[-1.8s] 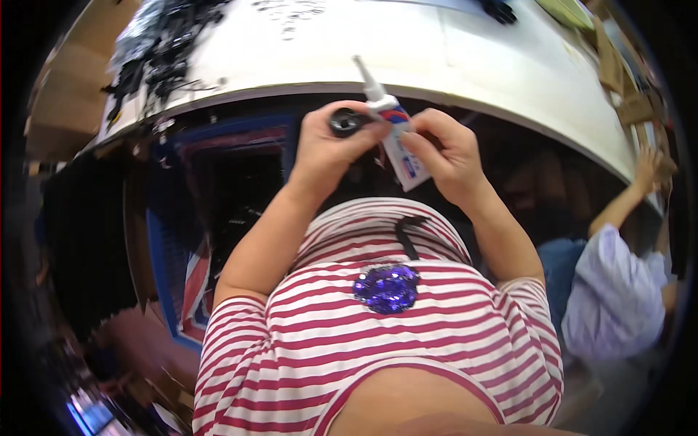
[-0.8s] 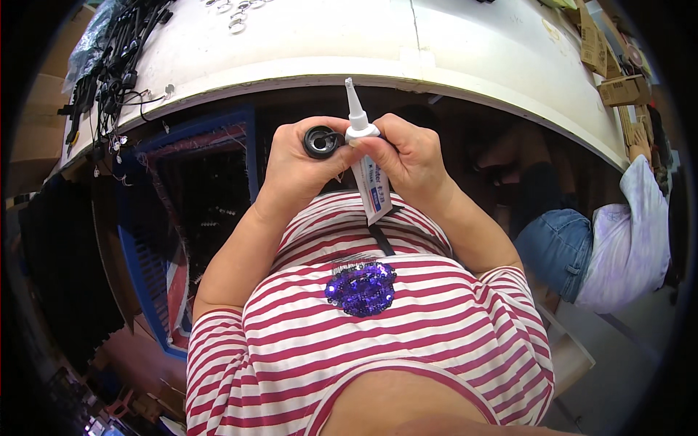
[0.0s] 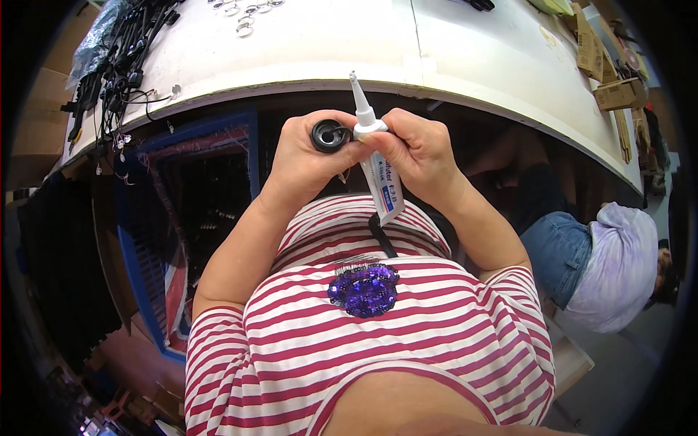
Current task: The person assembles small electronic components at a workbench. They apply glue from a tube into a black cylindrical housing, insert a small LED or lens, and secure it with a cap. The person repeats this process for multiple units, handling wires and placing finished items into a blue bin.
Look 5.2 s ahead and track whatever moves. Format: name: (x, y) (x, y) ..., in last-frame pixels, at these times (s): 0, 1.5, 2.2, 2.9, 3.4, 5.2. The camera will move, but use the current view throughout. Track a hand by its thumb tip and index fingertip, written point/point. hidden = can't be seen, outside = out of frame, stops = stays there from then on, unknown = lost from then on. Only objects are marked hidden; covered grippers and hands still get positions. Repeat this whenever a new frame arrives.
white glue tube: (377, 161) (426, 178) (429, 10) outside stops
black gooseneck lamp with cord: (329, 135) (330, 134) (350, 98) (306, 54) (316, 65) (346, 119)
left hand: (372, 149)/(365, 133) (357, 148)/(360, 128) (366, 124)/(376, 89) (330, 69)/(320, 21) (336, 61)/(328, 17) (331, 95)/(361, 95)
right hand: (367, 138)/(382, 141) (381, 125)/(375, 166) outside (353, 170)/(340, 132) (346, 158)/(347, 156) (343, 152)/(349, 160)

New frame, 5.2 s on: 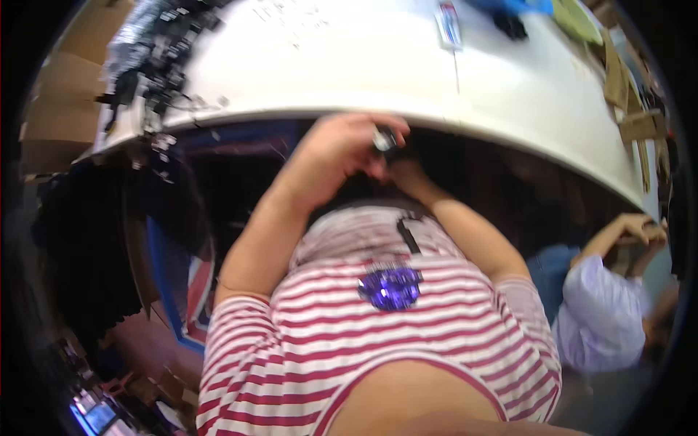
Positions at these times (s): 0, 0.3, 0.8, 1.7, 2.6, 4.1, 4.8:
black gooseneck lamp with cord: (384, 142) (339, 107) (222, 107) (262, 95) (360, 81) (359, 90) (352, 100)
small clear lens: hidden hidden hidden hidden (365, 65) (361, 81) (355, 90)
black ring cap: hidden hidden hidden hidden hidden (515, 33) (485, 67)
black ring cap: hidden hidden hidden hidden hidden (526, 38) (534, 51)
left hand: (378, 130)/(402, 129) (353, 124)/(358, 96) (192, 124)/(221, 82) (244, 113)/(294, 68) (364, 95)/(372, 81) (367, 104)/(380, 88) (359, 116)/(374, 96)
right hand: (377, 169)/(382, 177) (387, 188)/(389, 180) (302, 159)/(289, 129) (310, 32)/(308, 23) (383, 70)/(365, 48) (511, 40)/(515, 38) (492, 55)/(497, 56)

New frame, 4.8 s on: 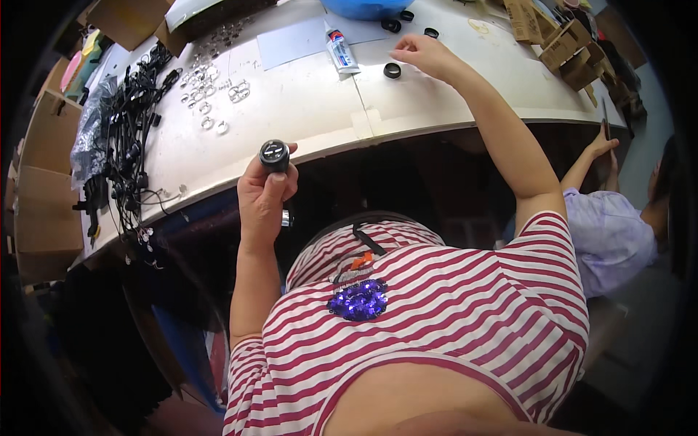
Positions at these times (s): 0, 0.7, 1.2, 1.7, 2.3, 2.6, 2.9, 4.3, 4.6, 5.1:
black gooseneck lamp with cord: (275, 159) (308, 154) (318, 166) (319, 156) (307, 156) (224, 145) (269, 152) (502, 50) stops
black ring cap: (392, 71) (316, 142) (335, 157) (332, 140) (321, 136) (222, 128) (191, 123) (469, 12) stops
left hand: (283, 171)/(293, 147) (321, 166)/(325, 154) (330, 171)/(334, 156) (335, 165)/(334, 148) (324, 157)/(319, 143) (227, 144)/(260, 119) (211, 153)/(232, 108) (121, 178)/(118, 172) (112, 160)/(103, 166) (91, 160)/(101, 168)
right hand: (393, 58)/(399, 56) (327, 153)/(300, 129) (343, 158)/(308, 147) (337, 158)/(339, 128) (323, 153)/(331, 119) (319, 203)/(317, 185) (344, 190)/(328, 176) (455, 33)/(449, 21) (262, 107)/(250, 102) (267, 100)/(261, 99)

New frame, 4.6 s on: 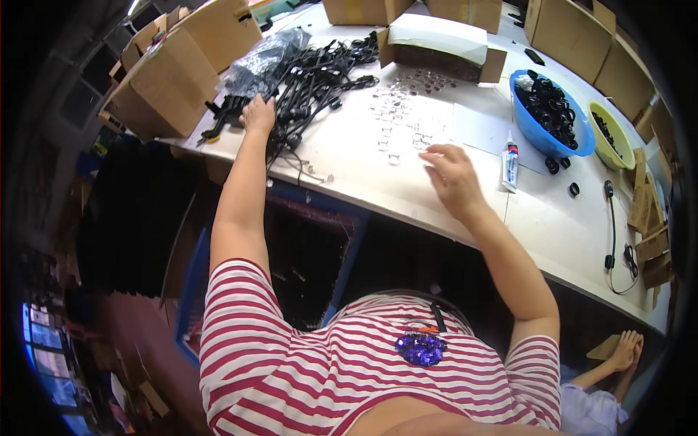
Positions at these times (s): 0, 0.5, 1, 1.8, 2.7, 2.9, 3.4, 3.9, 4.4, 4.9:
black gooseneck lamp with cord: hidden (253, 98) (226, 103) (325, 153) (396, 238) (395, 241) (363, 207) (383, 232) (424, 273) (420, 263)
left hand: (271, 101)/(258, 98) (252, 85)/(255, 97) (214, 95)/(228, 96) (232, 130)/(257, 155) (337, 202)/(367, 192) (357, 209)/(377, 195) (341, 219)/(360, 187) (376, 238)/(393, 213) (426, 281)/(433, 258) (384, 247)/(387, 240)
right hand: (435, 170)/(430, 160) (440, 166)/(436, 162) (440, 166)/(435, 161) (429, 194)/(443, 131) (418, 283)/(420, 278) (416, 285)/(418, 288) (432, 287)/(429, 283) (436, 282)/(433, 270) (422, 262)/(421, 255) (413, 262)/(419, 262)

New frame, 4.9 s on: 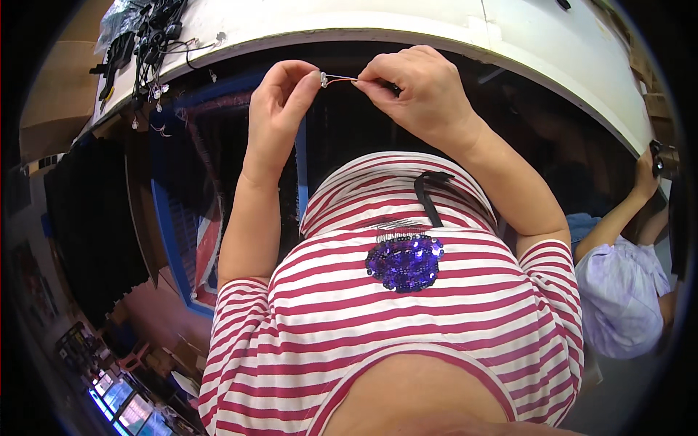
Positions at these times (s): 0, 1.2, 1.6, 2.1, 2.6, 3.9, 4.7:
black gooseneck lamp with cord: (376, 84) (371, 93) (369, 68) (370, 88) (371, 73) (351, 73) (300, 58)
left hand: (314, 78)/(318, 70) (351, 88)/(358, 88) (342, 67)/(357, 62) (355, 83)/(361, 83) (355, 68)/(358, 75) (363, 82)/(372, 66) (360, 56)/(346, 45)
right hand: (365, 85)/(374, 81) (379, 88)/(379, 96) (385, 82)/(376, 67) (383, 92)/(375, 83) (382, 87)/(381, 76) (397, 82)/(391, 73) outside

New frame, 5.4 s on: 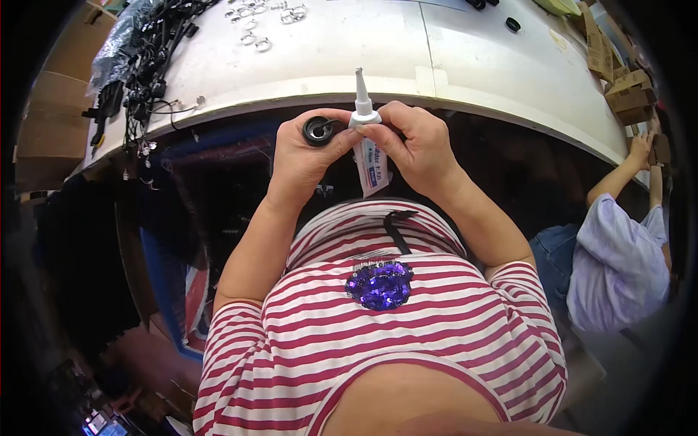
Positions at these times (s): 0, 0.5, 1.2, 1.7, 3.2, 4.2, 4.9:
white glue tube: (369, 147) (373, 167) (378, 163) (473, 152) (396, 172) (413, 19) (400, 6)
black gooseneck lamp with cord: (317, 131) (335, 146) (341, 141) (333, 133) (340, 136) (342, 130) (334, 107)
left hand: (359, 134)/(356, 118) (374, 154)/(371, 139) (380, 152)/(371, 124) (351, 135)/(352, 132) (361, 150)/(354, 139) (364, 154)/(363, 113) (354, 114)/(339, 58)
right hand: (365, 132)/(378, 128) (369, 149)/(387, 154) (380, 139)/(392, 148) (454, 106)/(467, 154) (370, 133)/(377, 164) outside/(411, 2) (358, 169)/(357, 170)

